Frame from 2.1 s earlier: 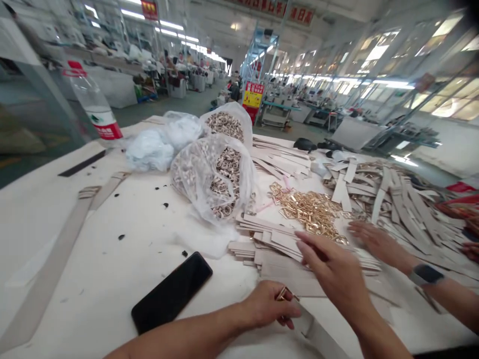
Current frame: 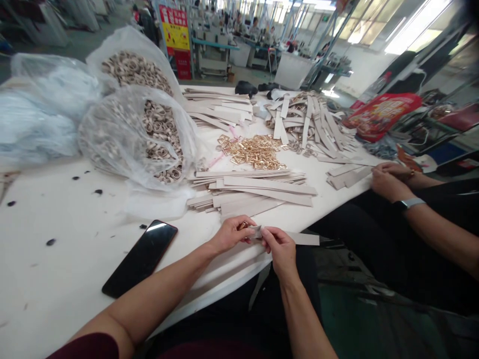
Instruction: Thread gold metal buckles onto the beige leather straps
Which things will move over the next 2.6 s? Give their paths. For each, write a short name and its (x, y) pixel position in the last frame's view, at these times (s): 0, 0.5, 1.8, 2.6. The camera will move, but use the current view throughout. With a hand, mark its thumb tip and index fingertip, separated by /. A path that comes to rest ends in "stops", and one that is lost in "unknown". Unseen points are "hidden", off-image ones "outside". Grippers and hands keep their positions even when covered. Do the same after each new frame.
beige leather strap: (288, 239) (293, 239) (297, 331) (289, 344)
gold metal buckle: (245, 228) (245, 224) (259, 296) (252, 298)
small beige keeper loop: (258, 232) (256, 229) (272, 310) (264, 319)
left hand: (257, 231)/(257, 228) (257, 226)/(256, 223) (276, 313)/(274, 305) (268, 319)/(263, 313)
right hand: (263, 230)/(262, 231) (256, 229)/(262, 215) (267, 321)/(263, 287) (263, 320)/(262, 283)

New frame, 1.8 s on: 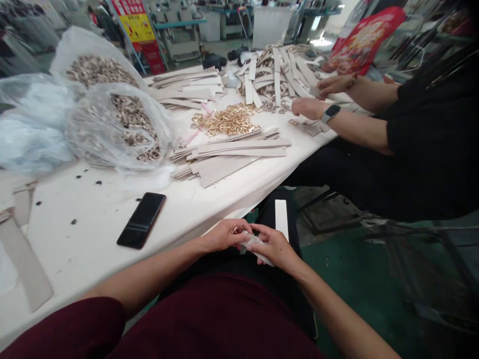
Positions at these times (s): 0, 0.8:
beige leather strap: (271, 249) (267, 260)
left hand: (251, 239)/(252, 237) (248, 246)/(246, 245)

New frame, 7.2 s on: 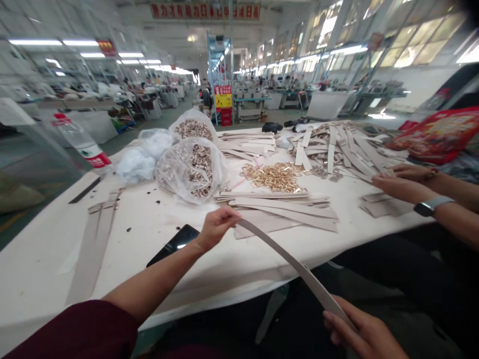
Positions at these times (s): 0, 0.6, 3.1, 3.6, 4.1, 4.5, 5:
beige leather strap: (299, 267) (322, 296) hidden hidden (282, 273) (281, 279) (265, 271)
small beige keeper loop: hidden hidden (208, 191) (217, 184) (276, 260) (274, 265) (262, 266)
left hand: (241, 225)/(242, 224) (299, 298)/(305, 284) (207, 190)/(209, 190) (217, 191)/(217, 190) (276, 255)/(276, 258) (280, 260)/(278, 264) (268, 263)/(273, 268)
right hand: (331, 313)/(319, 299) (353, 295)/(325, 274) unknown

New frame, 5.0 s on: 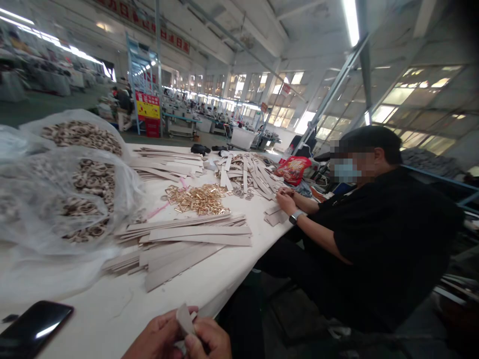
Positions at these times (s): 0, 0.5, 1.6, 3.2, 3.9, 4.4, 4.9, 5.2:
beige leather strap: (187, 327) (193, 329) (209, 332) (222, 308) outside outside outside outside
small beige keeper loop: (183, 321) (185, 308) (194, 283) (220, 316) (225, 326) hidden hidden hidden
gold metal buckle: hidden hidden hidden (187, 219) (187, 270) (189, 356) outside outside
left hand: (190, 314)/(198, 316) (181, 309)/(182, 312) (190, 280)/(192, 270) (182, 223)/(180, 223) (193, 259)/(204, 252) (202, 350)/(226, 332) outside outside

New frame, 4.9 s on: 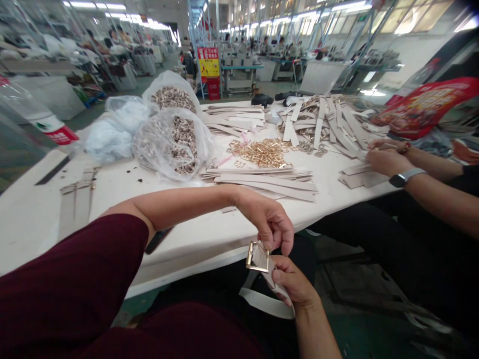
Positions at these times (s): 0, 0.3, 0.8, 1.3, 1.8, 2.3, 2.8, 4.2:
beige leather strap: (284, 307) (282, 310) (281, 294) (276, 295) (271, 294) (272, 292) (275, 299) (251, 205)
small beige keeper loop: hidden hidden (270, 257) (261, 263) (261, 260) (260, 258) (259, 260) hidden
gold metal buckle: (258, 257) (261, 266) (266, 246) (260, 245) (256, 242) (256, 241) (252, 237) (232, 200)
left hand: (272, 258)/(288, 259) (277, 266)/(287, 266) (256, 238)/(264, 240) (261, 248)/(264, 245) (259, 237)/(262, 232) (251, 229)/(258, 230) (256, 240)/(258, 241) (241, 197)/(244, 205)
right hand: (273, 273)/(265, 279) (273, 265)/(258, 261) (270, 242)/(266, 249) (262, 250)/(259, 257) (258, 242)/(256, 254) (259, 241)/(264, 258) (260, 245)/(255, 255) (255, 202)/(256, 199)

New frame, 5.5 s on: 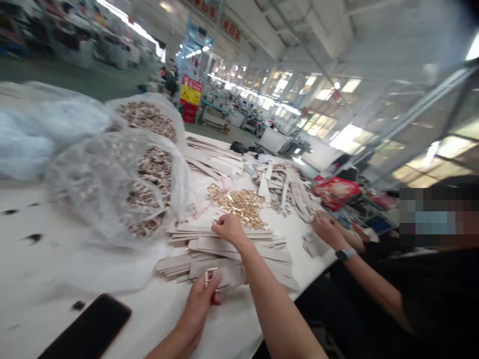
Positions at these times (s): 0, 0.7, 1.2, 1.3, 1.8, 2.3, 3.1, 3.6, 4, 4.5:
beige leather strap: (234, 279) (254, 280) (259, 282) (262, 283) (281, 299) (288, 311) (274, 286) outside outside outside
small beige keeper loop: hidden (246, 277) (250, 281) (252, 282) (250, 293) (247, 291) (253, 285) (273, 348) outside outside
gold metal buckle: (210, 276) (216, 280) (219, 282) (222, 285) (226, 291) (227, 291) (222, 282) (250, 328) outside outside
small beige keeper loop: (215, 223) (234, 283) (242, 291) (245, 291) (244, 298) (242, 296) (239, 285) (268, 343) outside outside
left hand: (224, 274)/(223, 281) (229, 283)/(225, 280) (232, 289)/(230, 283) (233, 289)/(231, 280) (240, 292)/(240, 285) (242, 295)/(242, 287) (235, 283)/(233, 273) (269, 342)/(267, 323) outside outside
right hand: (220, 228)/(221, 231) (236, 295)/(231, 294) (246, 287)/(239, 296) (248, 287)/(240, 294) (250, 297)/(246, 293) (242, 296)/(250, 291) (267, 288)/(267, 276) (272, 342)/(267, 339) outside outside

